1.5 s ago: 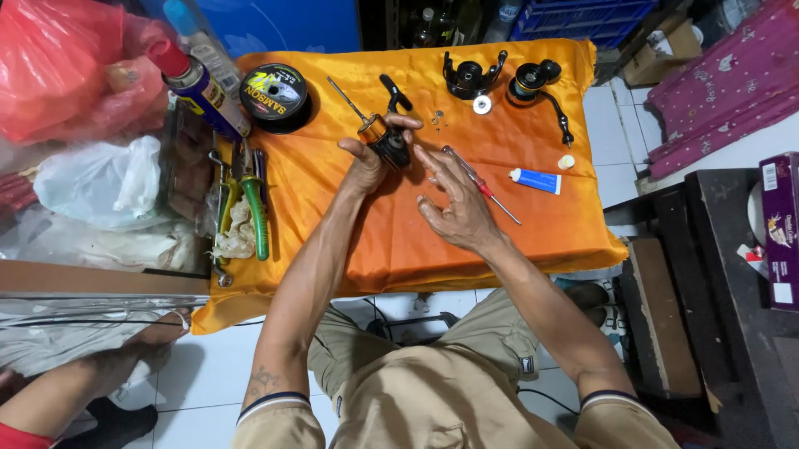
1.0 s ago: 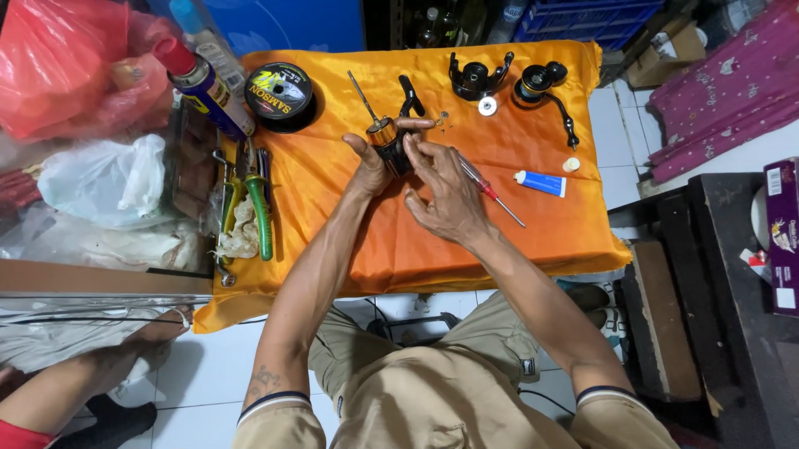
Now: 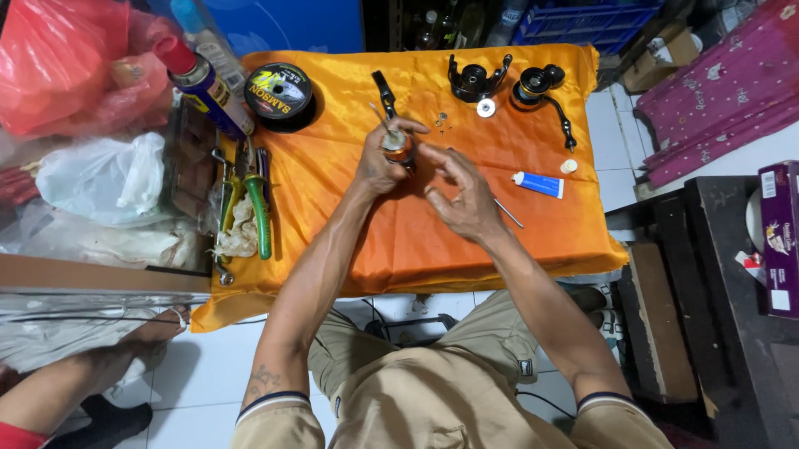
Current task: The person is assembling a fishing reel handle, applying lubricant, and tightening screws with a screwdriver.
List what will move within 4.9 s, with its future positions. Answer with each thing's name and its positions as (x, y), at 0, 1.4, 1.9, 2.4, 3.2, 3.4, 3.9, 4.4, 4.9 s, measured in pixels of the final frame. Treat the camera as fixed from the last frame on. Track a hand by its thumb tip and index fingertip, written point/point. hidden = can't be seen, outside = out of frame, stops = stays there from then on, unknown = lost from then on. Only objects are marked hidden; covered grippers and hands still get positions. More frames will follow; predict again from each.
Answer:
fishing reel body with shaft: (396, 145) (414, 142) (396, 129) (397, 130) (417, 142) stops
left hand: (409, 180)/(425, 124) (434, 154)/(419, 131) (430, 140)/(409, 122) (429, 139)/(413, 126) (442, 157)/(422, 138) (444, 156)/(422, 139) (438, 156)/(422, 139) stops
right hand: (430, 190)/(420, 148) (425, 180)/(415, 139) (474, 162)/(472, 120) (472, 160)/(469, 140) (445, 130)/(445, 130) (445, 133)/(453, 132) (424, 149)/(423, 143) (419, 147)/(424, 139) (418, 146)/(423, 143)

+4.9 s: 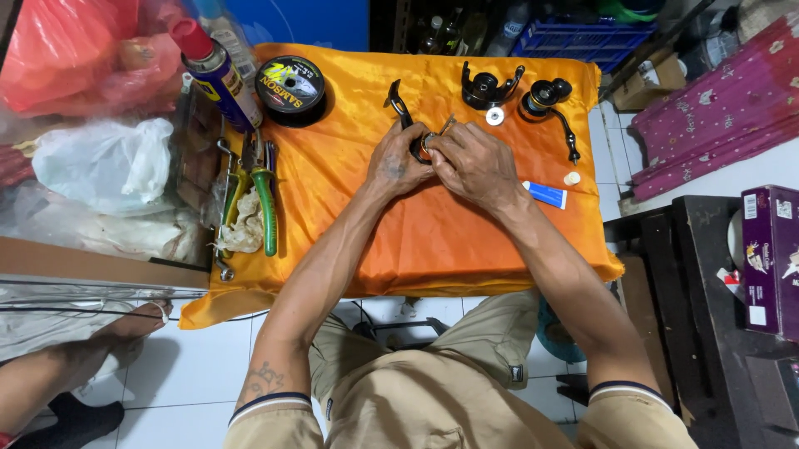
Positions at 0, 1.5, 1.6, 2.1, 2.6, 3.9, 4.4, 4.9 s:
red and clear screwdriver: hidden (526, 163) (531, 147) (535, 106) (508, 101) (507, 110) (502, 105) (499, 108)
right hand: (431, 150)/(435, 147) (515, 147)/(532, 102) (531, 127)/(567, 82) (494, 102)/(556, 50) (468, 104)/(511, 54) (466, 112)/(506, 63) (458, 110)/(493, 58) (456, 104)/(476, 50)

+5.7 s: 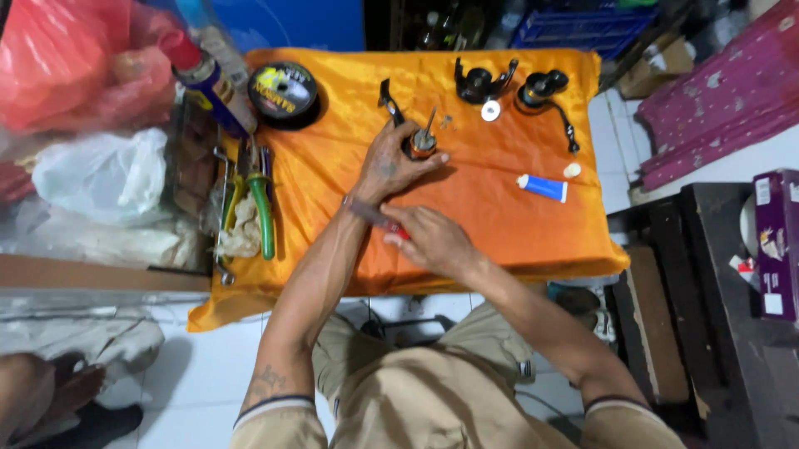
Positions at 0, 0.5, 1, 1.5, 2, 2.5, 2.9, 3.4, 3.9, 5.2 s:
red and clear screwdriver: (387, 223) (473, 102) (454, 98) (455, 99) (455, 100) (457, 99) (456, 96) (452, 98) (450, 96) (444, 97)
right hand: (395, 234)/(384, 207) (456, 126)/(467, 94) (442, 106)/(489, 44) (443, 110)/(488, 47) (444, 112)/(488, 50) (445, 110)/(494, 44) (443, 110)/(488, 44) (441, 112)/(475, 40) (432, 116)/(464, 56) (427, 95)/(437, 47)

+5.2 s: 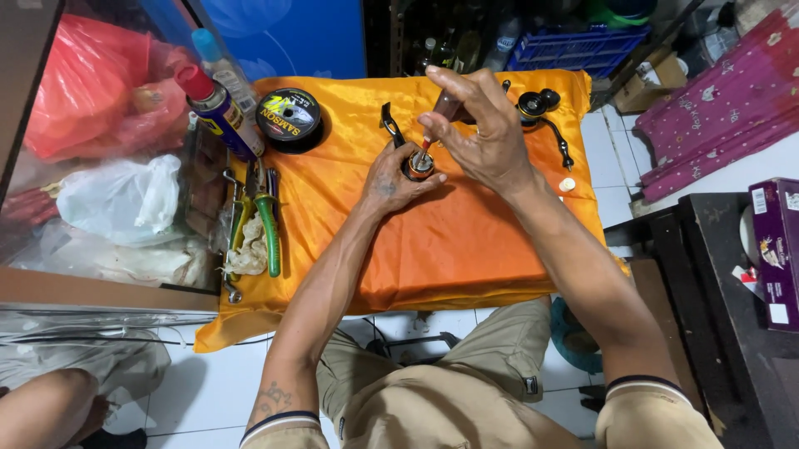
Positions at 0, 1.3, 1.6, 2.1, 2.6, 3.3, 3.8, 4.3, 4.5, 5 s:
red and clear screwdriver: (438, 118) (437, 115) (437, 115) (438, 116) (434, 115) (436, 114) (436, 116) (433, 116) (437, 121) (455, 120)
right hand: (423, 117)/(430, 74) (436, 111)/(438, 56) (443, 111)/(444, 54) (426, 122)/(433, 72) (432, 117)/(434, 62) (427, 114)/(431, 64) (418, 124)/(423, 78) (433, 119)/(429, 65) (416, 135)/(422, 86) (451, 129)/(470, 62)

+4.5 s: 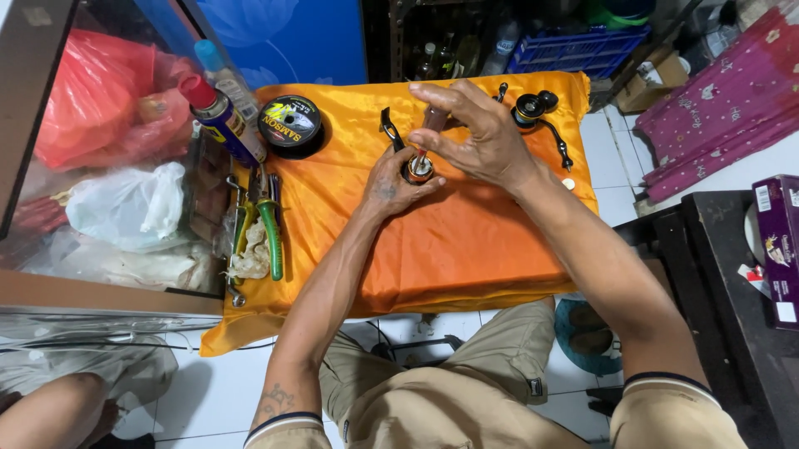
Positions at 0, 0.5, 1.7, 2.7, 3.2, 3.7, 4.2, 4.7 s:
red and clear screwdriver: (432, 125) (450, 124) (463, 125) (453, 127) stops
right hand: (413, 139)/(416, 91) (446, 133)/(462, 67) (461, 127)/(483, 64) (456, 126)/(459, 72) (442, 129)/(452, 84) (459, 121)/(453, 76) (449, 122)/(458, 71) (440, 127)/(447, 83)

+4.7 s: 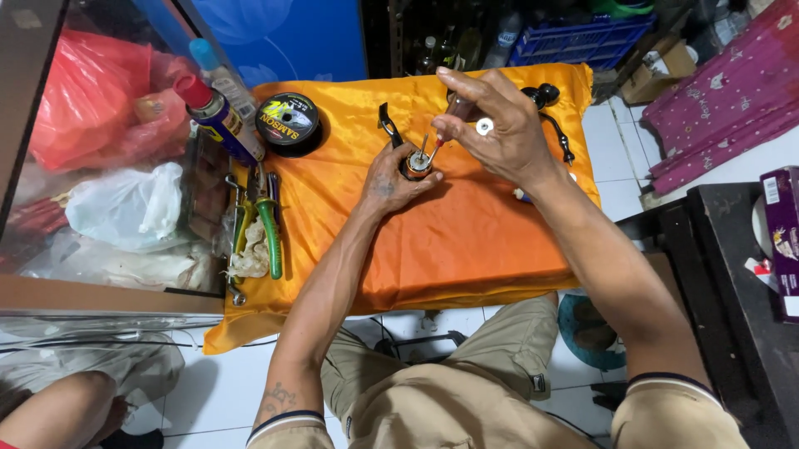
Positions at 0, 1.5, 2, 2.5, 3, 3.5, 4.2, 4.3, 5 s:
fishing reel body with shaft: (416, 165) (418, 166) (417, 166) (427, 174) stops
red and clear screwdriver: (452, 118) (452, 118) (453, 118) (472, 173) (485, 180) (484, 182) (487, 186) (486, 186) (491, 191)
left hand: (438, 174)/(420, 165) (440, 175)/(423, 164) (440, 177)/(423, 165) (448, 190)/(431, 168) (444, 192)/(431, 167) (445, 193)/(431, 169) stops
right hand: (437, 123)/(443, 77) (431, 128)/(439, 70) (435, 126)/(444, 77) (497, 176)/(494, 171) (501, 190)/(508, 190) (496, 196)/(490, 185) (500, 198)/(499, 200) (494, 189)/(497, 190) (502, 204)/(499, 188)

